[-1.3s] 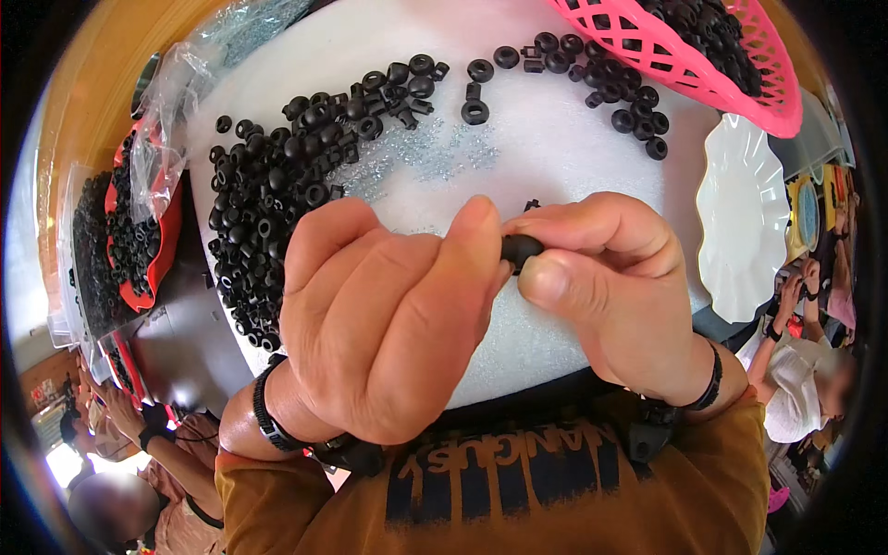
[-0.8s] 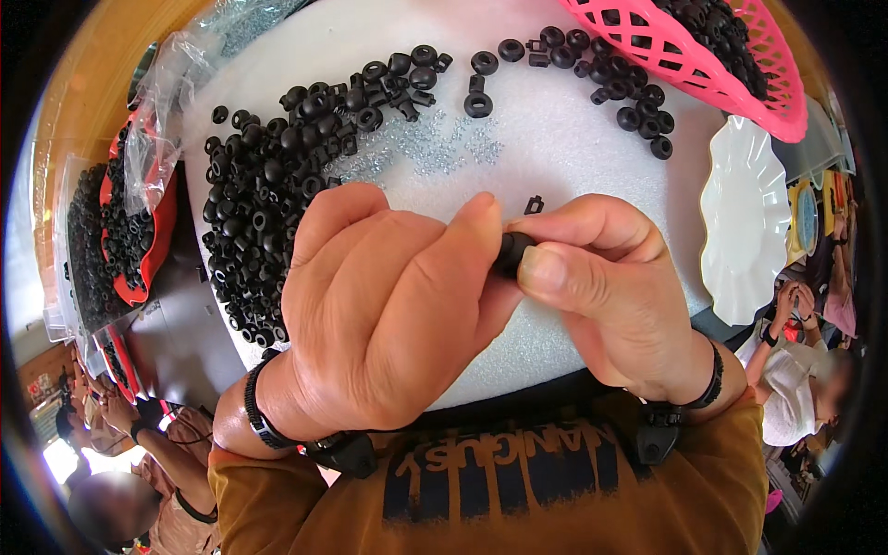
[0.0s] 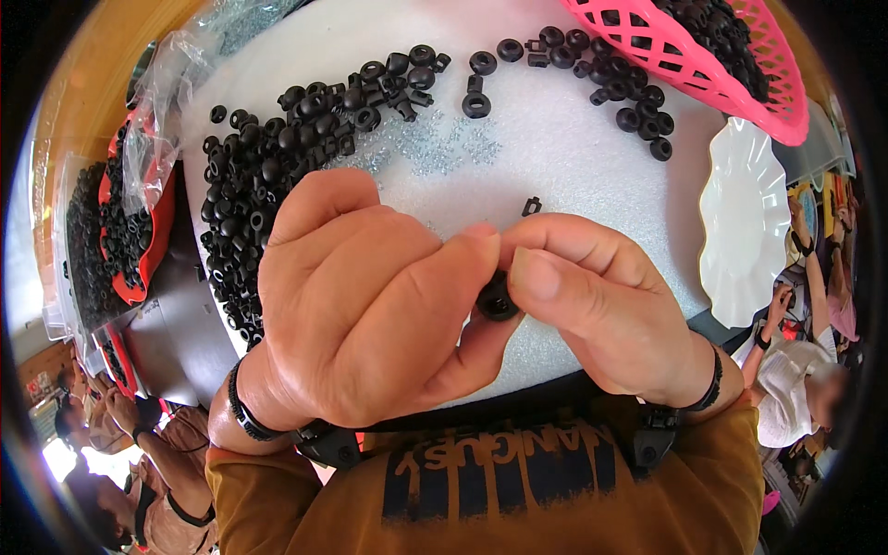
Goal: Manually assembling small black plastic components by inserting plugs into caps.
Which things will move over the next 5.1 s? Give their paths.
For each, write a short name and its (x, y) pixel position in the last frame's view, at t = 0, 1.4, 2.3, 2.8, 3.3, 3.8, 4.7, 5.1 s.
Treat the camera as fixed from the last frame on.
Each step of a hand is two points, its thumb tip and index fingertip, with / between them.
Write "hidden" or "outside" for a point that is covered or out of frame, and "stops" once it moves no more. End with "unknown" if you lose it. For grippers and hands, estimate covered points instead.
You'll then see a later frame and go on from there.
black plastic cap with plug: (498, 297) (491, 313) (492, 317) (505, 329) (507, 328) (501, 319) (512, 322) (508, 326)
left hand: (471, 288)/(480, 238) (517, 341)/(445, 249) (503, 315)/(443, 269) (502, 337)/(439, 282) (521, 349)/(443, 296) (500, 322)/(439, 290) (469, 333)/(438, 300) (442, 350)/(442, 318)
right hand: (533, 261)/(473, 266) (526, 262)/(471, 280) (523, 314)/(487, 352) (547, 311)/(477, 337) (530, 317)/(479, 326) (525, 317)/(496, 339) (526, 294)/(503, 333) (514, 354)/(492, 305)

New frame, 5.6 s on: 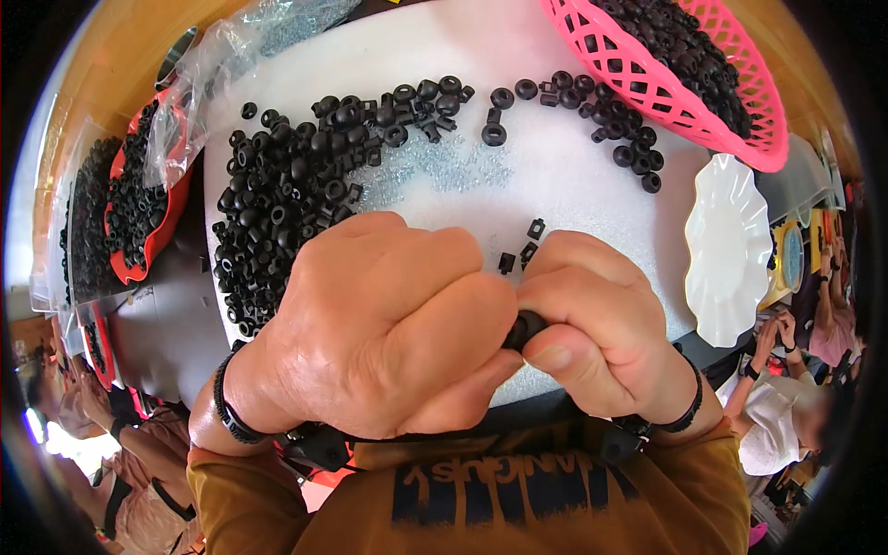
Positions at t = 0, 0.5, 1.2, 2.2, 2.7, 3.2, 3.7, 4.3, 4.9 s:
black plastic cap with plug: (524, 329) (513, 326) (501, 318) (521, 305) (517, 330) (492, 324) (489, 334) (486, 293) (486, 288)
left hand: (487, 349)/(462, 307) (488, 341)/(463, 332) (503, 328)/(446, 284) (483, 317)/(476, 290) (497, 367)/(480, 305) (511, 335)/(450, 318) (513, 361)/(456, 320) (509, 307)/(482, 226) (501, 294)/(493, 223)
right hand: (509, 356)/(517, 317) (500, 357)/(505, 321) (539, 302)/(503, 349) (559, 256)/(510, 328) (581, 265)/(514, 357) (532, 283)/(491, 359) (523, 338)/(502, 332) (559, 261)/(492, 328) (556, 248)/(502, 330)

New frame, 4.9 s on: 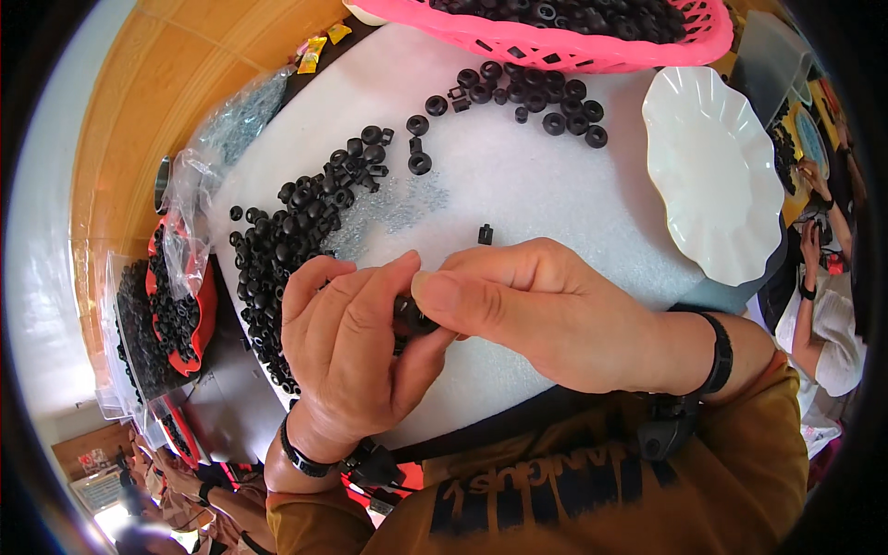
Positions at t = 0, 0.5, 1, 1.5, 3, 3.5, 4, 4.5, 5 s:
black plastic cap with plug: (412, 316) (414, 327) (350, 238) hidden hidden hidden hidden hidden hidden
round black plastic cap: hidden hidden hidden hidden (408, 289) (423, 308) (423, 316) (418, 305) (424, 315)
left hand: (447, 312)/(408, 258) (420, 330)/(405, 291) (277, 201)/(355, 227) (365, 76)/(367, 68) (419, 309)/(395, 256) (439, 344)/(407, 276) (437, 346)/(404, 284) (427, 323)/(406, 268) (437, 346)/(393, 289)
right hand: (443, 268)/(438, 348) (446, 265)/(440, 353) (482, 272)/(418, 354) (435, 482)/(455, 466) (446, 295)/(415, 278) (449, 294)/(413, 312) (444, 294)/(403, 303) (447, 281)/(409, 298) (447, 293)/(411, 305)

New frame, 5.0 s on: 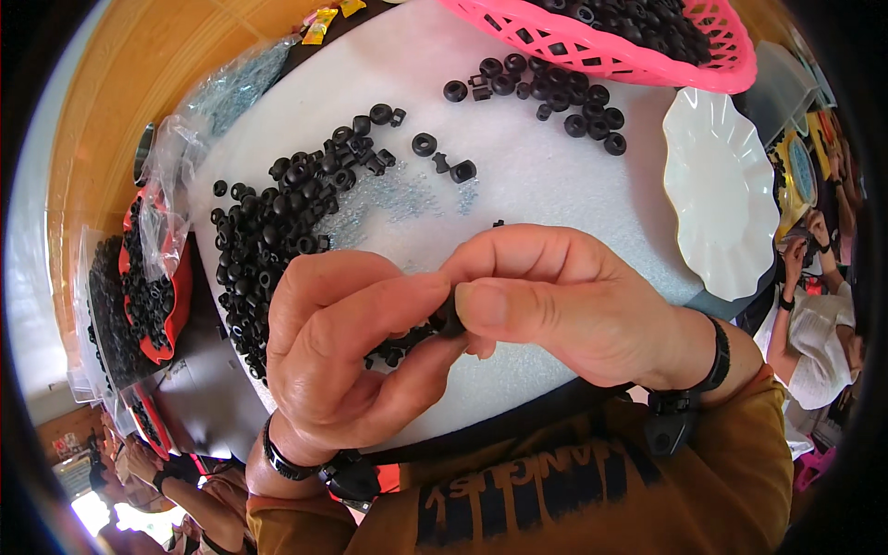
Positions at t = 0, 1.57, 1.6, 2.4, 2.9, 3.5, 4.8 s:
round black plastic cap: (448, 315) (608, 141) (595, 147) (459, 263) (459, 262) (429, 467) (477, 291)
small metal spring: hidden (411, 214) (406, 214) (443, 268) (447, 262) hidden (469, 282)
left hand: (455, 348)/(411, 284) (391, 227)/(403, 211) (387, 229)/(398, 211) (400, 277)/(407, 262) (413, 276)/(426, 242) (385, 393)/(347, 355) (420, 298)/(414, 251)
right hand: (484, 293)/(434, 303) (646, 103)/(597, 165) (630, 113)/(582, 178) (496, 245)/(443, 257) (499, 240)/(443, 246) (461, 486)/(445, 463) (507, 293)/(467, 291)

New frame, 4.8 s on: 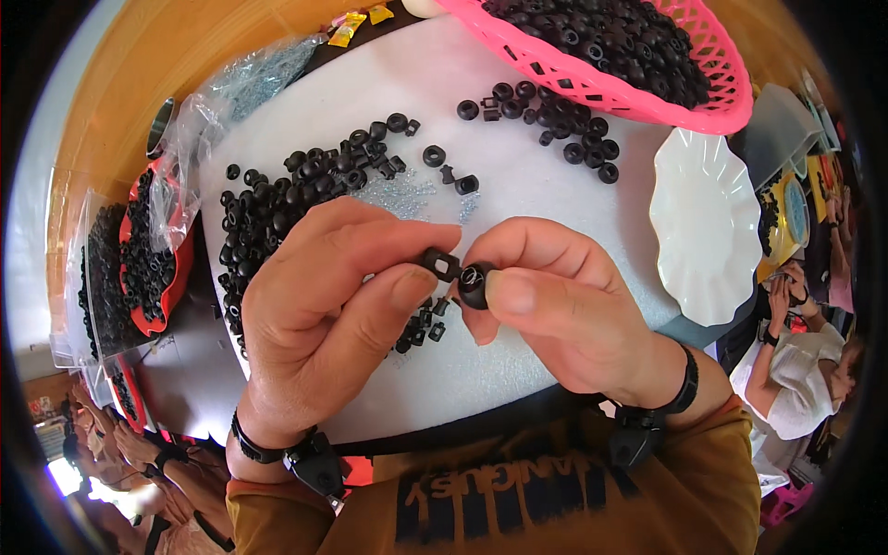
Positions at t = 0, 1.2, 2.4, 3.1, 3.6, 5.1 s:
round black plastic cap: (477, 284) (471, 302) (468, 290) (464, 280) (465, 279) (463, 317)
black plastic plug: (440, 264) (444, 294) hidden (450, 278) hidden hidden
left hand: (431, 283)/(425, 246) (408, 304)/(432, 247) (421, 289)/(447, 241) (442, 297)/(448, 225) (460, 286)/(439, 221) (488, 363)/(433, 252)
right hand: (503, 288)/(469, 284) (481, 322)/(470, 308) (484, 306)/(457, 296) (504, 277)/(456, 268) (497, 251)/(448, 255) (498, 298)/(435, 296)

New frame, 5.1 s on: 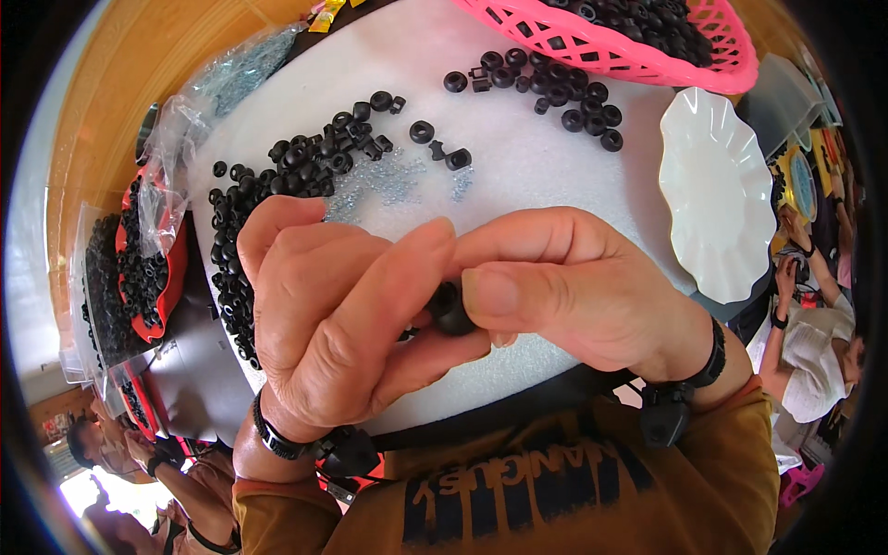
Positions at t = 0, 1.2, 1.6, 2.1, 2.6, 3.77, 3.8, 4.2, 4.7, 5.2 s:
round black plastic cap: (452, 307) (451, 276) (451, 271) (464, 265) (468, 277) (457, 255) (455, 257) (447, 279) (452, 289) (440, 286)
left hand: (485, 357)/(413, 234) (442, 300)/(416, 206) (407, 275)/(434, 198) (407, 271)/(443, 220) (427, 310)/(444, 234) (426, 282)/(428, 196) (429, 283)/(427, 193) (429, 278)/(433, 205) (429, 286)/(435, 206) (456, 291)/(422, 207)
right hand: (490, 283)/(420, 284) (501, 267)/(431, 250) (482, 266)/(433, 246) (468, 297)/(461, 256) (473, 313)/(468, 260) (479, 260)/(441, 240) (479, 259)/(439, 240) (489, 273)/(441, 255) (481, 277)/(448, 270) (472, 305)/(440, 290)

